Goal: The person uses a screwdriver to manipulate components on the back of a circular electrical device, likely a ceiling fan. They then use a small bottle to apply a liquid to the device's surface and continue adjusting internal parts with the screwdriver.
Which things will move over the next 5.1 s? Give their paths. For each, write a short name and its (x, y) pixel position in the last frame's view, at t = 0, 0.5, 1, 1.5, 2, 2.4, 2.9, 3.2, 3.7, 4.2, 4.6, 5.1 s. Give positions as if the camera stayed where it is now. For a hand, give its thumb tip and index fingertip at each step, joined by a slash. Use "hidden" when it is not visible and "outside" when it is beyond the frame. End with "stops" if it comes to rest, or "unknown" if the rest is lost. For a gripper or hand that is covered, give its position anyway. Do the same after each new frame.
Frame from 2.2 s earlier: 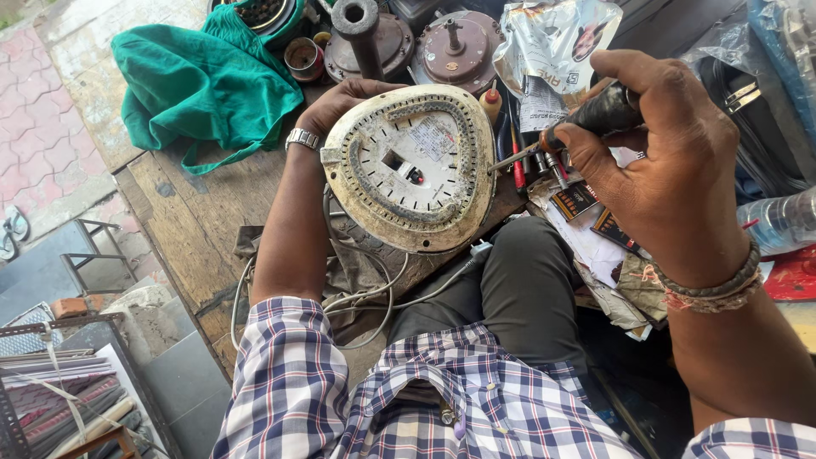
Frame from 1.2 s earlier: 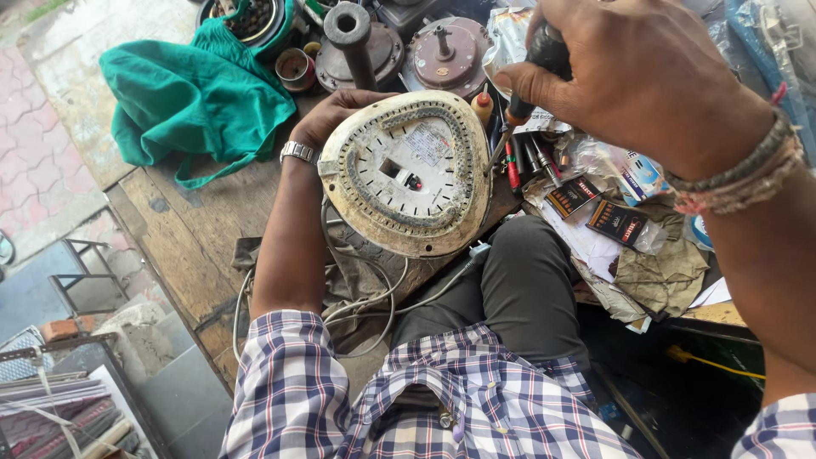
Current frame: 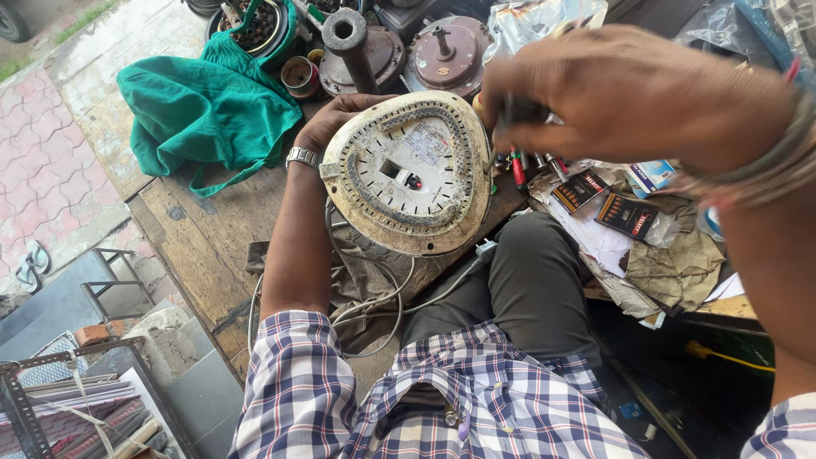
large black-handled screwdriver: (513, 125) (516, 120) (518, 108) (516, 113) (526, 100) (532, 121) (534, 128) (538, 123) (598, 116) (659, 207) (648, 206) (603, 173)
left hand: (383, 110)/(405, 93) (387, 109)/(410, 92) (386, 115)/(412, 93) (387, 108)/(408, 91) (353, 108)/(359, 92) (490, 255)/(470, 204) (418, 263)/(423, 216) (423, 260)/(436, 233) (420, 262)/(428, 235) (529, 251)/(528, 225) (512, 212)/(519, 213) (467, 202)/(483, 204)
right hand: (482, 149)/(479, 113) (500, 133)/(486, 88) (482, 128)/(483, 42) (515, 95)/(544, 30) (507, 105)/(516, 26) (519, 139)/(538, 61) (517, 139)/(544, 64) (521, 134)/(548, 51) (594, 101)/(639, 78) (715, 190)/(738, 195) (702, 181)/(727, 188) (651, 167)/(610, 167)

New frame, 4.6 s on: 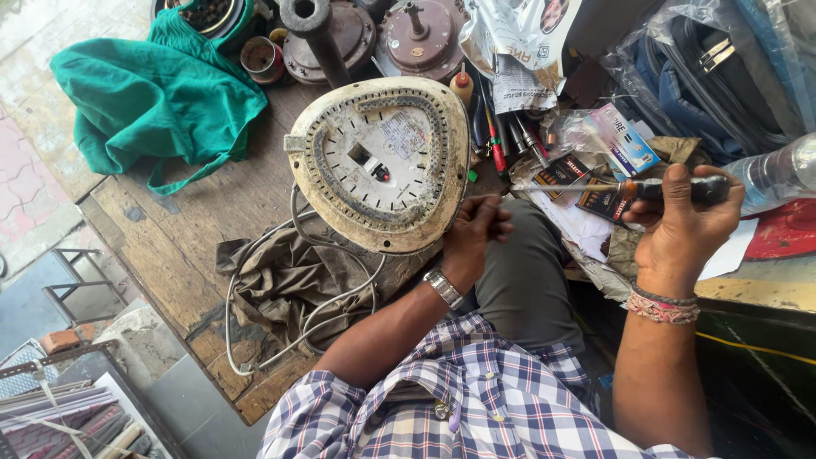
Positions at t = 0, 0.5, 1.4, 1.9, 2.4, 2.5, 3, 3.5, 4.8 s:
large black-handled screwdriver: (627, 189) (582, 155) (574, 147) stops
orange-handled screwdriver: hidden hidden hidden (474, 165) (535, 157) (576, 149) (603, 150) (507, 137) (519, 100)
left hand: (492, 198)/(499, 198) (446, 188)/(462, 189) (438, 170)/(453, 164) (453, 202)/(462, 204) (330, 240)/(317, 225) (320, 230)/(310, 203) (312, 215)/(302, 226) (409, 247)/(402, 204) (407, 250)/(402, 213)
right hand: (680, 162)/(703, 168) (628, 147)/(588, 148) (406, 131)/(415, 103) (465, 169)/(470, 144) (536, 173)/(558, 151) (574, 154)/(606, 126) (560, 134)/(648, 38) (477, 115)/(530, 29) outside/(484, 30)

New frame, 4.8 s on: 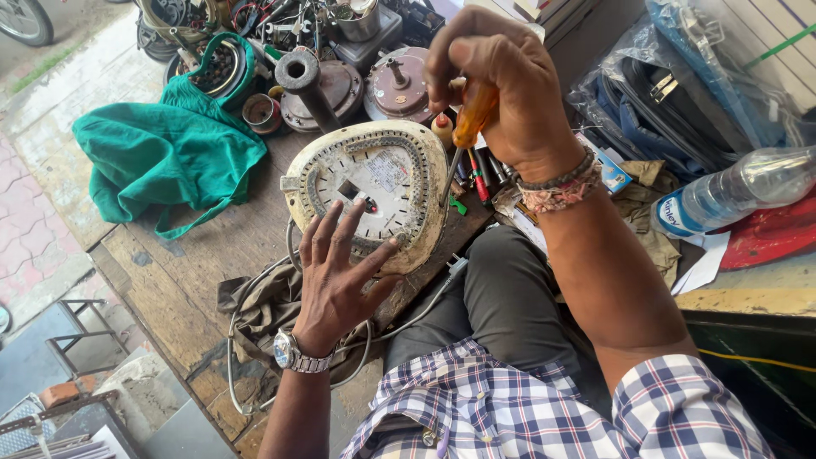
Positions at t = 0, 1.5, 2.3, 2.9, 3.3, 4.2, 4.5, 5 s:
orange-handled screwdriver: (464, 138) (426, 166) (461, 209) (451, 243) stops
small green-handled screwdriver: hidden hidden hidden hidden hidden (476, 141) (494, 216) (441, 254)
left hand: (402, 281)/(395, 246) (405, 283)/(401, 248) (404, 286)/(399, 248) (399, 287)/(394, 248) (399, 287)/(393, 249) (400, 292)/(396, 253) (407, 274)/(398, 261) (439, 286)/(431, 268)
right hand: (471, 48)/(454, 81) (450, 83)/(456, 98) (465, 221)/(467, 208) (453, 131)/(454, 135) (456, 128)/(455, 140) (488, 155)/(489, 164) (496, 246)/(486, 246) (443, 290)/(436, 284)

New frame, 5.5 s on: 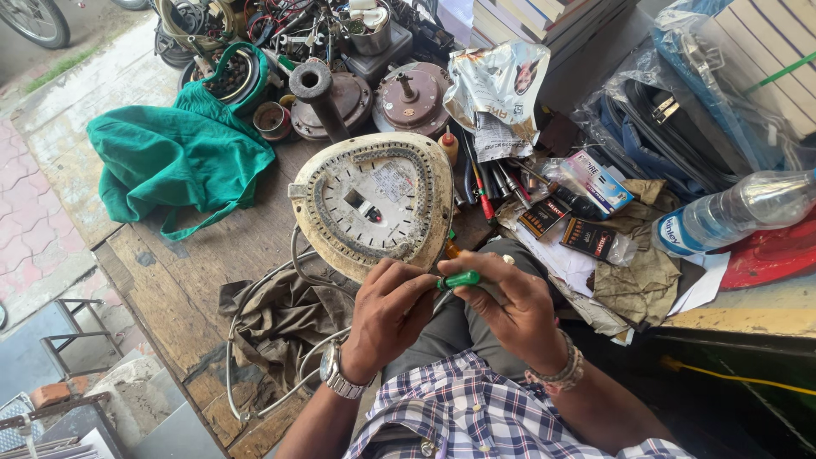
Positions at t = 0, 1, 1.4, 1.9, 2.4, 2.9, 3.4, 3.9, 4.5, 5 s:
cream rounded triangular electrical appliance: (374, 209) (380, 207) (380, 208) (379, 208) (378, 235) (381, 239) (381, 237) (381, 235) (378, 233) (374, 233)
small green-handled screwdriver: (454, 280) (462, 194) (454, 203) (454, 201) (491, 242) (496, 258) (489, 256) (467, 257) (464, 250) (454, 251)
left hand: (433, 295)/(435, 279) (436, 286)/(420, 243) (436, 286)/(420, 243) (435, 287)/(420, 243) (440, 324)/(422, 290) (446, 331)/(428, 298) (445, 331)/(428, 296) (446, 330)/(428, 296) (440, 324)/(423, 289) (434, 322)/(417, 287)
right hand: (458, 296)/(455, 264) (458, 202)/(457, 170) (447, 209)/(445, 182) (448, 213)/(442, 188) (490, 249)/(506, 225) (494, 264)/(509, 240) (488, 265)/(500, 240) (476, 268)/(471, 250) (458, 259)/(460, 230) (453, 256)/(444, 234)

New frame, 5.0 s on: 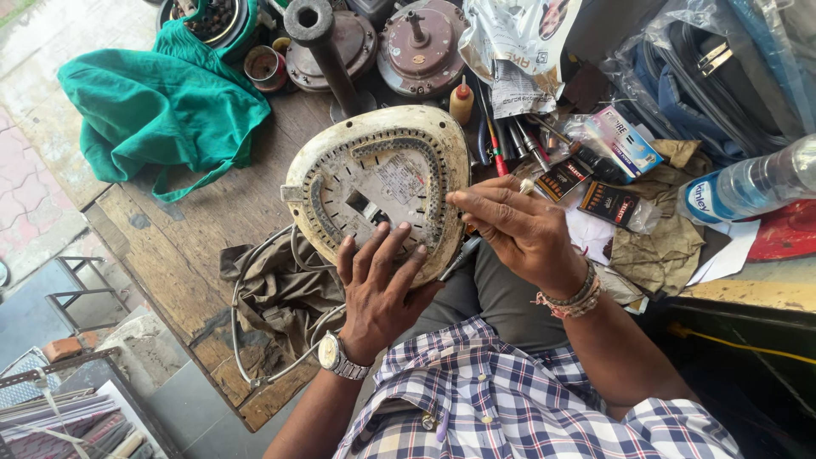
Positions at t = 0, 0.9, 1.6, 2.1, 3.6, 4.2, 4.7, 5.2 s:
cream rounded triangular electrical appliance: (379, 195) (369, 183) (377, 192) (391, 215) (381, 177) (384, 165) stops
large black-handled screwdriver: (578, 149) (578, 149) (579, 152) (635, 178) (434, 205) (484, 154) (491, 178) (507, 165)
small green-handled screwdriver: (465, 217) (487, 189) hidden hidden hidden hidden hidden hidden
left hand: (440, 286)/(424, 252) (434, 274)/(412, 236) (442, 285)/(423, 251) (457, 309)/(440, 281) (443, 264)/(423, 228) (475, 181)/(473, 150) (476, 172)/(473, 166) (469, 166)/(457, 169)
right hand: (464, 222)/(456, 198) (488, 206)/(502, 194) (594, 164)/(597, 150) (676, 195)/(712, 158) (507, 166)/(496, 116) (522, 73)/(500, 66) (529, 73)/(512, 76) (515, 62)/(485, 89)

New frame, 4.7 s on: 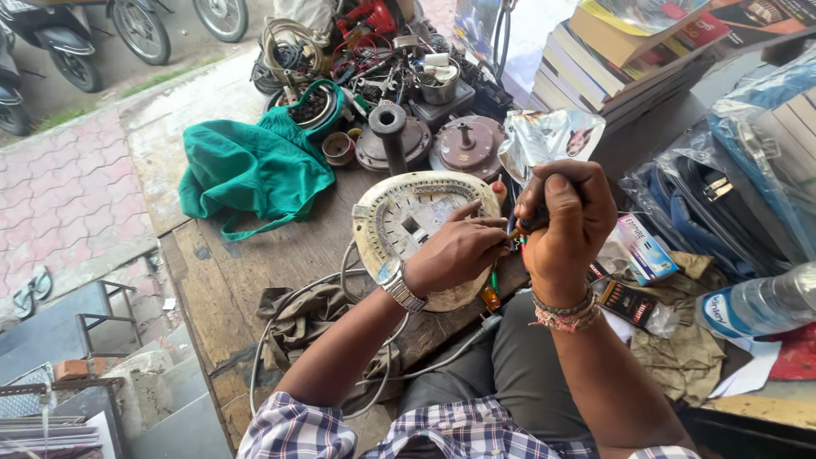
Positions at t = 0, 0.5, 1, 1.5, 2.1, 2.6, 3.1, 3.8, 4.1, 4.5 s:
large black-handled screwdriver: (525, 222) (518, 212) (516, 207) (515, 214) (517, 205) (513, 208) (516, 209) (516, 197) (516, 197) (510, 194)
right hand: (558, 176)/(544, 177) (547, 166)/(521, 183) (541, 165)/(514, 164) (523, 169)/(499, 189) (543, 163)/(514, 161) (533, 160)/(506, 161) (544, 162)/(510, 167) (502, 208)/(548, 196) (516, 215)/(534, 176) (522, 213)/(550, 185)

